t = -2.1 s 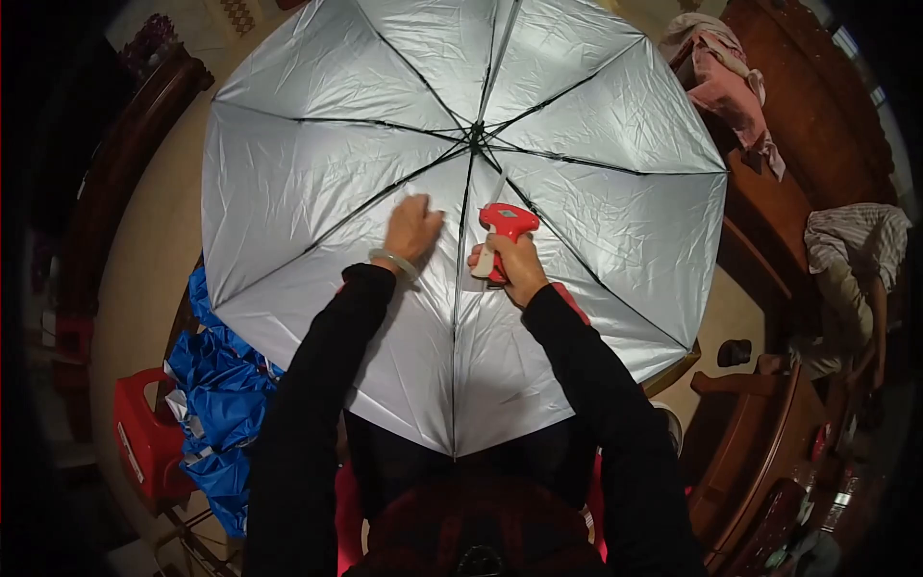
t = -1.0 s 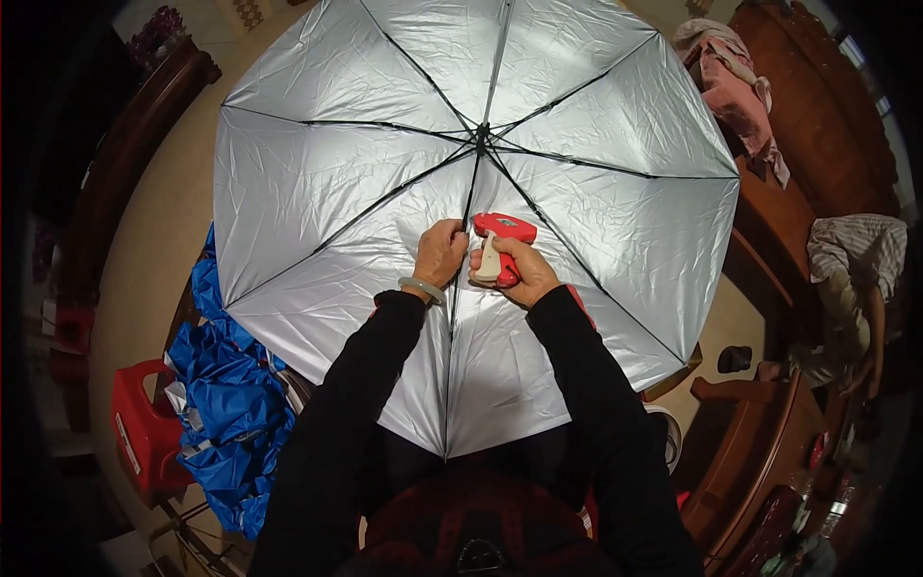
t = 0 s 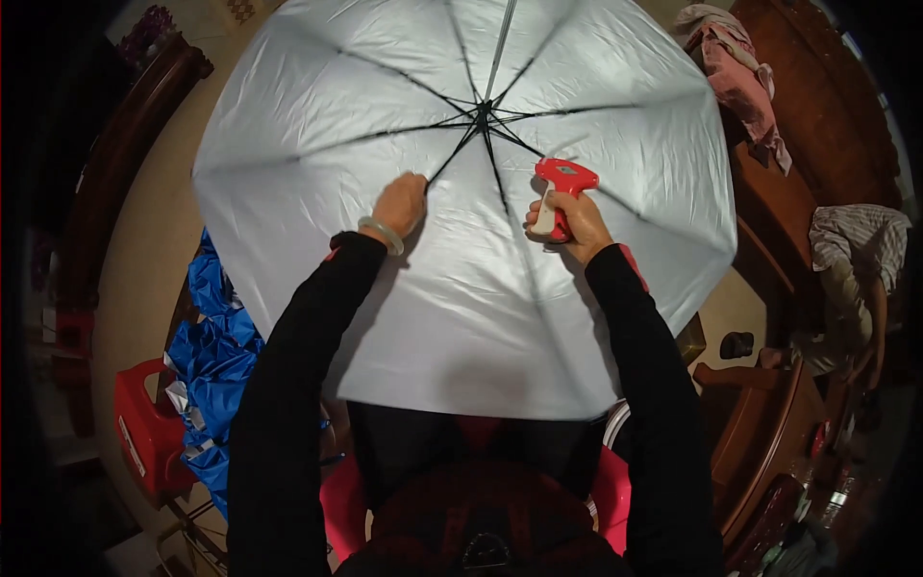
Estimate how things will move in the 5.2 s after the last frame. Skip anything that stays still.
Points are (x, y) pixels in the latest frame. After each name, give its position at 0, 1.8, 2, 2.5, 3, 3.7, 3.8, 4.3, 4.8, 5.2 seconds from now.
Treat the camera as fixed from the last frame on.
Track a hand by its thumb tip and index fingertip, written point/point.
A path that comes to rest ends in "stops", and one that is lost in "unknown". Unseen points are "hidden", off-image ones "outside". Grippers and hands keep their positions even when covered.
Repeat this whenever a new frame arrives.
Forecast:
blue umbrella with silver lining: (482, 137) (590, 126) (577, 134) (603, 129) (613, 142) (585, 140) (611, 148) (586, 149) (536, 139) outside
red tagging gun: (564, 183) (685, 304) (669, 318) (687, 317) (678, 309) hidden hidden hidden hidden hidden
left hand: (422, 194)/(419, 190) (518, 205)/(516, 194) (503, 211)/(501, 200) (525, 202)/(523, 190) (535, 208)/(533, 198) (567, 386)/(577, 355) (555, 471)/(570, 444) (527, 518)/(525, 514) (518, 524)/(518, 519) outside
right hand: (547, 203)/(542, 194) (705, 315)/(707, 307) (689, 329)/(690, 323) (710, 324)/(716, 316) (700, 326)/(700, 319) (734, 319)/(737, 314) (777, 282)/(775, 277) (554, 4)/outside (548, 47)/(521, 47) unknown

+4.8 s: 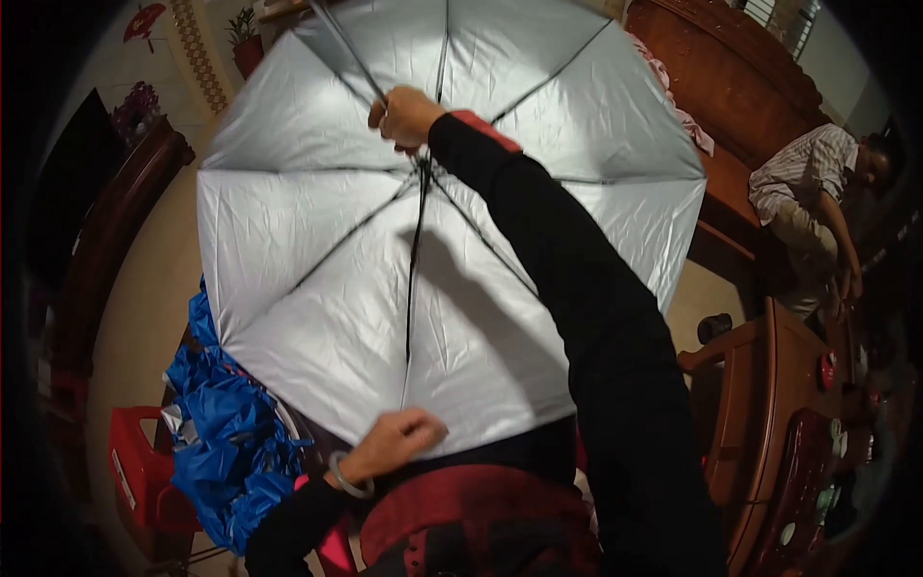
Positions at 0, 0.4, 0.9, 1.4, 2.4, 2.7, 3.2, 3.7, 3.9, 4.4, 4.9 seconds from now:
blue umbrella with silver lining: (428, 182) (433, 22) hidden outside hidden outside (549, 7) outside (390, 38) (379, 196) (402, 259)
left hand: (435, 431)/(437, 430) (292, 475)/(343, 457) (338, 550)/(377, 542) (394, 525)/(410, 508) (370, 546)/(394, 519) (377, 533)/(399, 510) (381, 513)/(411, 506) (408, 444)/(408, 416) (405, 394)/(393, 371) (181, 387)/(175, 335) (372, 364)/(382, 337)
right hand: (384, 125)/(376, 129) (316, 33)/(286, 25) unknown

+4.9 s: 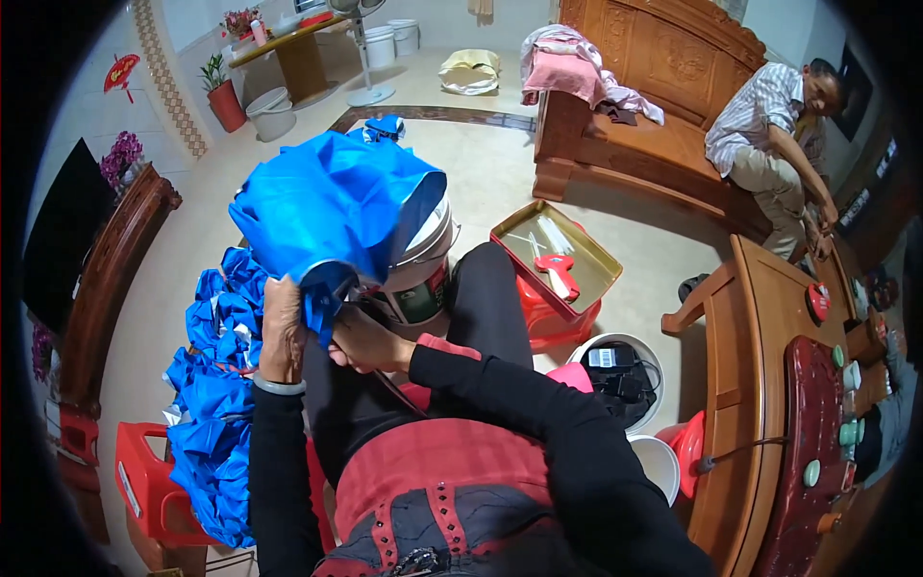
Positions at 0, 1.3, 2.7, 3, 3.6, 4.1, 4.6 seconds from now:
blue umbrella with silver lining: (336, 213) (355, 349) hidden hidden hidden hidden hidden
left hand: (297, 256)/(310, 248) (369, 410)/(376, 395) (238, 294)/(242, 297) (193, 311)/(180, 311) (244, 257)/(231, 255) (250, 248)/(236, 247) (237, 258)/(222, 256)
right hand: (321, 326)/(330, 347) (342, 276)/(353, 260) (418, 232)/(423, 231) (428, 208)/(432, 209) (455, 204)/(460, 205) stops

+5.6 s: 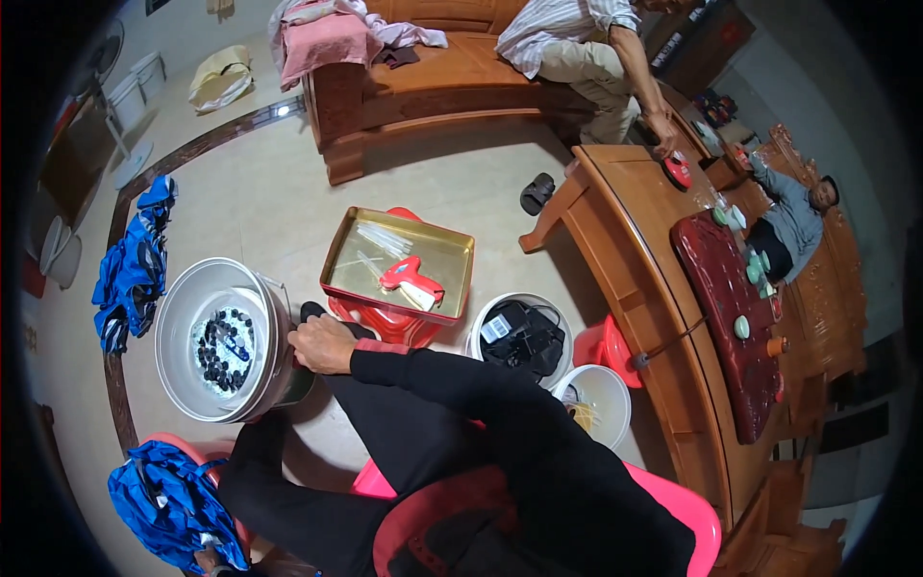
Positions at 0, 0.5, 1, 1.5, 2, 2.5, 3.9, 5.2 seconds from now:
blue umbrella with silver lining: hidden (134, 557) (136, 519) (237, 489) (267, 525) (311, 554) hidden hidden
left hand: (213, 525)/(201, 524) (256, 497)/(246, 489) (251, 474)/(240, 462) (273, 537)/(262, 520) (308, 559)/(281, 549) outside outside outside
right hand: (300, 352)/(307, 346) (304, 355)/(309, 350) (286, 372)/(284, 365) (249, 485)/(240, 474) (283, 534)/(269, 513) (257, 412)/(260, 412) (221, 555)/(223, 560) unknown

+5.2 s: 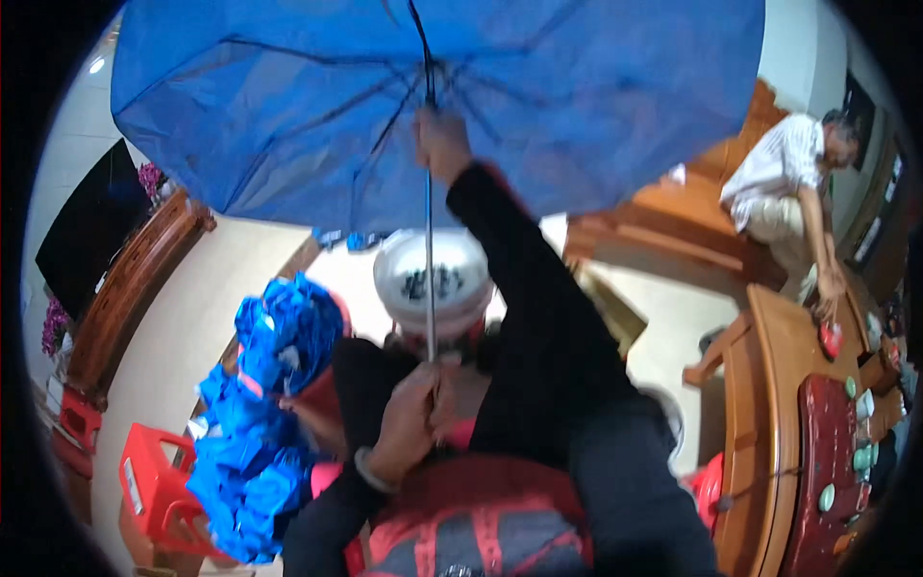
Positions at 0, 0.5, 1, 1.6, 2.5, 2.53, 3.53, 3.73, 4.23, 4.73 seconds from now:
blue umbrella with silver lining: (431, 84) (417, 72) (464, 104) (432, 72) (378, 250) (381, 260) (412, 241) (417, 232) (418, 225) (435, 224)
left hand: (429, 368)/(449, 356) (412, 389)/(434, 381) (440, 395)/(449, 383) (412, 366)/(417, 345) (389, 391)/(399, 388) (389, 391)/(400, 389) (387, 346)/(370, 333) (395, 345)/(380, 332) (412, 321)/(406, 317) (425, 317)/(414, 315)
right hand: (398, 120)/(401, 137) (406, 97)/(398, 126) (420, 123)/(423, 121) (429, 111)/(428, 103) (370, 277)/(368, 260) (379, 328)/(371, 312) (562, 244)/(572, 231) (564, 258)/(571, 258) (557, 253)/(566, 259) (563, 255)/(574, 266)

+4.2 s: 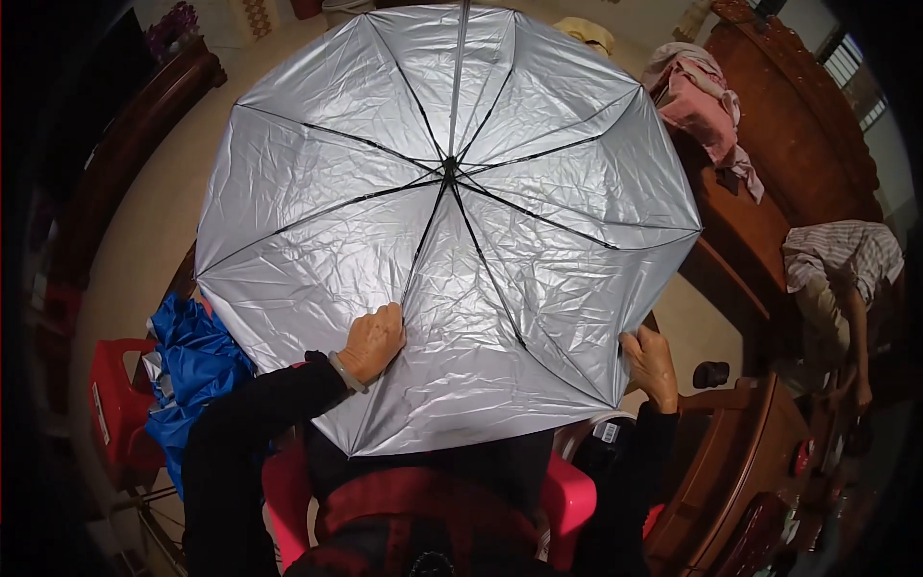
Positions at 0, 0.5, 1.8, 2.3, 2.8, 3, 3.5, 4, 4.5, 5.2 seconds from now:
red tagging gun: hidden hidden (667, 340) (693, 337) (682, 279) (515, 321) (404, 423) (398, 436) (408, 445) (416, 456)
blue umbrella with silver lining: (448, 188) (475, 197) (542, 206) (523, 210) (451, 237) (437, 241) (426, 275) (415, 310) (423, 317) (437, 319)
left hand: (397, 326)/(389, 321) (415, 329)/(401, 321) (468, 334)/(457, 343) (438, 349)/(425, 352) (399, 371)/(385, 363) (397, 366)/(385, 361) (376, 376)/(384, 383) (377, 376)/(386, 385) (385, 378)/(388, 388) (391, 380)/(394, 385)
right hand: (627, 333)/(633, 341) (633, 341)/(637, 353) (649, 346)/(657, 349) (674, 340)/(673, 339) (666, 338)/(642, 317) (498, 311)/(489, 302) (403, 388)/(403, 380) (400, 406)/(396, 400) (412, 405)/(403, 401) (408, 406)/(401, 402)

